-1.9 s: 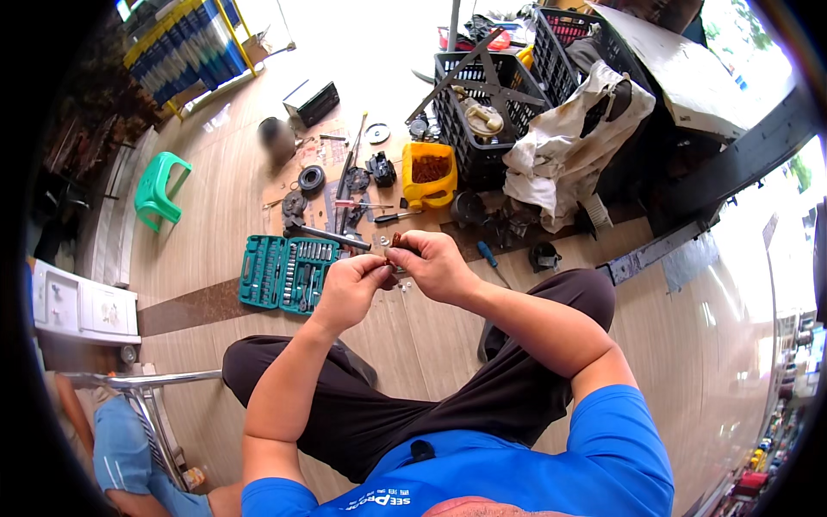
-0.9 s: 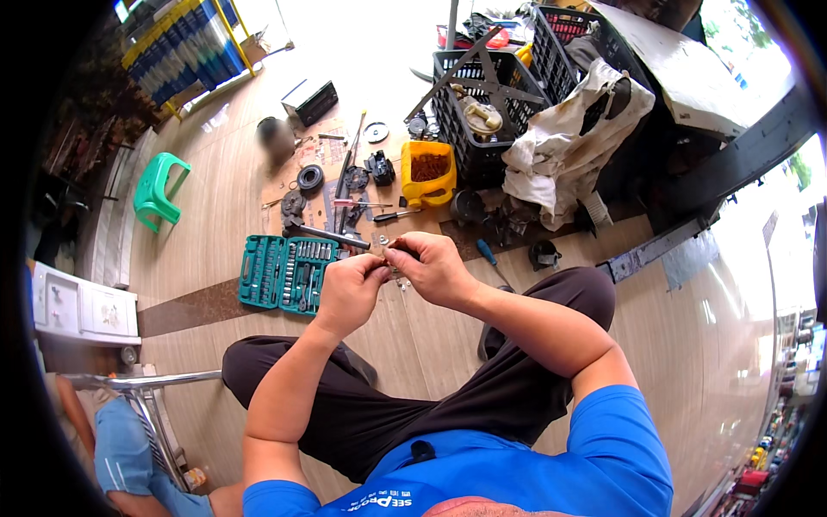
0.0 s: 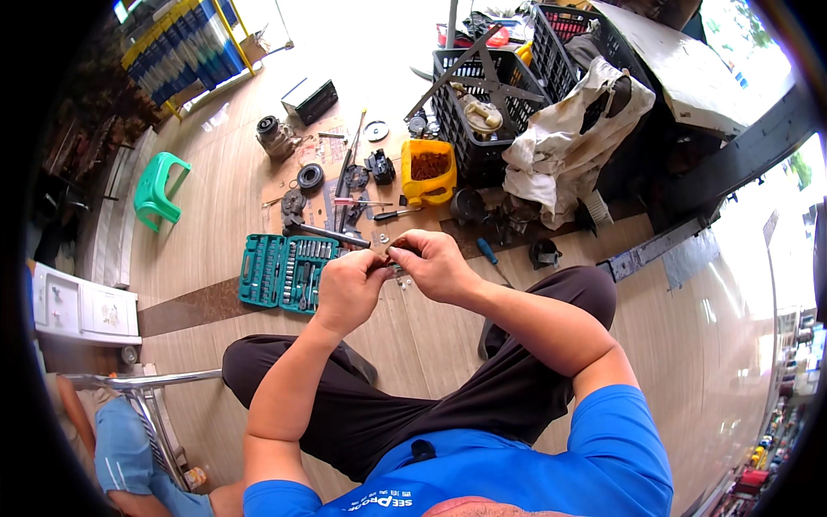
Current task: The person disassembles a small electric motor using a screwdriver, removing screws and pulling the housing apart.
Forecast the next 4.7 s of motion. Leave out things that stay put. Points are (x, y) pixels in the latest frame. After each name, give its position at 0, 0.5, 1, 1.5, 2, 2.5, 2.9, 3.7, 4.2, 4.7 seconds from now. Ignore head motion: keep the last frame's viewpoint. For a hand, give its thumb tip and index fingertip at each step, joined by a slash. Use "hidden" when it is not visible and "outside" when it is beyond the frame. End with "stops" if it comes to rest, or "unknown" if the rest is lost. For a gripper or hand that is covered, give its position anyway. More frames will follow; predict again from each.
left hand: (388, 270)/(383, 262) (381, 268)/(382, 261) (389, 271)/(391, 265) (390, 275)/(385, 270) (386, 273)/(385, 268) (389, 275)/(394, 270) (393, 273)/(393, 270) (391, 274)/(396, 268) (388, 274)/(386, 267) (389, 275)/(396, 274)

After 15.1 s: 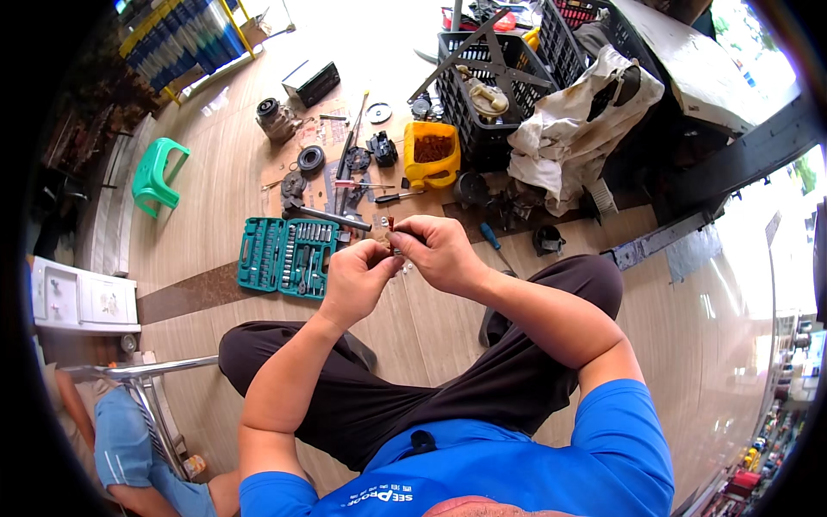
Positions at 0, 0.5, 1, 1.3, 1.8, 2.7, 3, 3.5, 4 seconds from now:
small copper wire coil piece: (392, 242) (394, 238) (390, 236) (388, 234) (389, 269) (386, 254) (389, 249) (391, 252) (395, 267)
left hand: (399, 260)/(394, 261) (399, 258)/(404, 258) (398, 261)/(396, 260) (397, 261)/(393, 261) (383, 251)/(394, 236) (383, 245)/(377, 245) (384, 251)/(382, 245) (385, 246)/(375, 247) (384, 252)/(391, 238)
right hand: (394, 235)/(392, 238) (395, 239)/(396, 241) (393, 242)/(395, 243) (392, 245)/(392, 244) (383, 265)/(385, 264) (384, 259)/(398, 257) (387, 260)/(393, 257) (389, 261)/(402, 255) (388, 265)/(390, 264)

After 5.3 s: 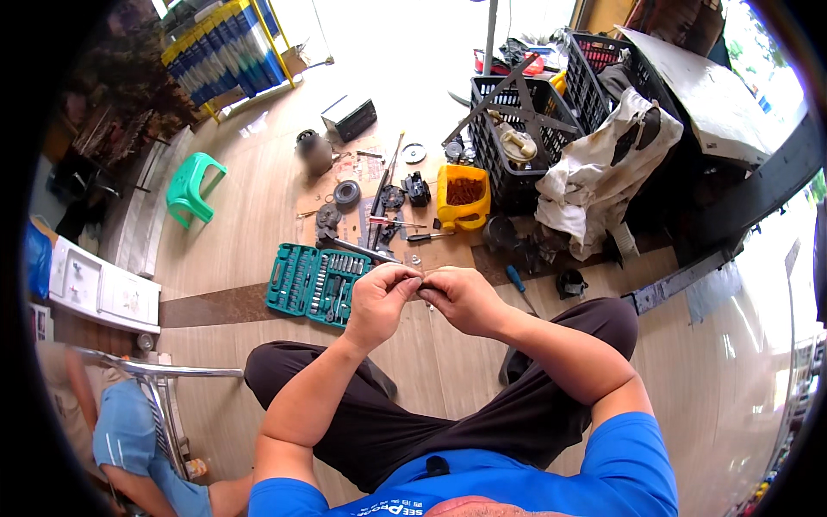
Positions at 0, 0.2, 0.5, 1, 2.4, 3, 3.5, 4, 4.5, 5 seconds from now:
small copper wire coil piece: (423, 286) (422, 286) (421, 291) (421, 284) (412, 273) (401, 269) (402, 271) (401, 269) (402, 269) (395, 269)
left hand: (415, 281)/(418, 278) (414, 277)/(415, 277) (415, 280)/(411, 281) (413, 278)/(417, 275) (402, 272)/(410, 269) (391, 264)/(395, 270) (389, 260)/(398, 262) (393, 265)/(396, 267) (389, 261)/(398, 259) (381, 252)/(388, 267)

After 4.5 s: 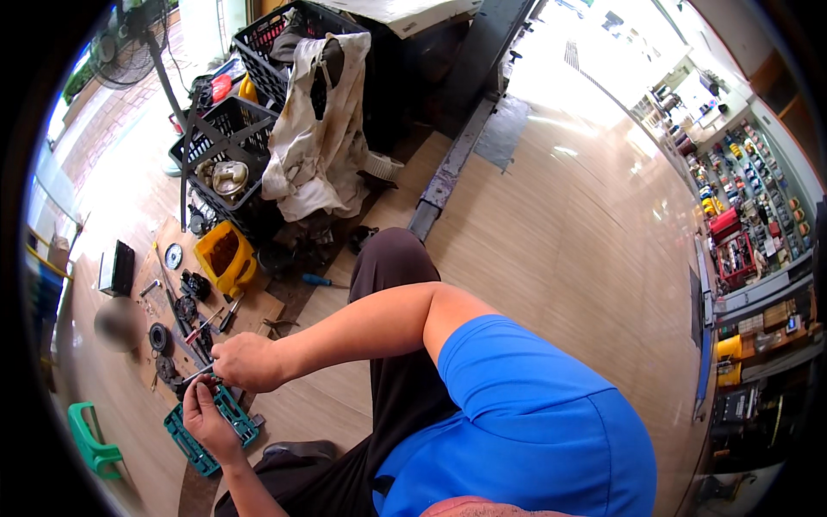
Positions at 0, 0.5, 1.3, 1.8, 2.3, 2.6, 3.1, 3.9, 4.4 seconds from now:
left hand: (197, 383)/(203, 374) (189, 381)/(203, 386) (189, 386)/(195, 369) (188, 385)/(199, 374) (183, 385)/(195, 375) (181, 386)/(195, 377) (187, 379)/(200, 374) (178, 390)/(193, 384) (183, 385)/(200, 375)

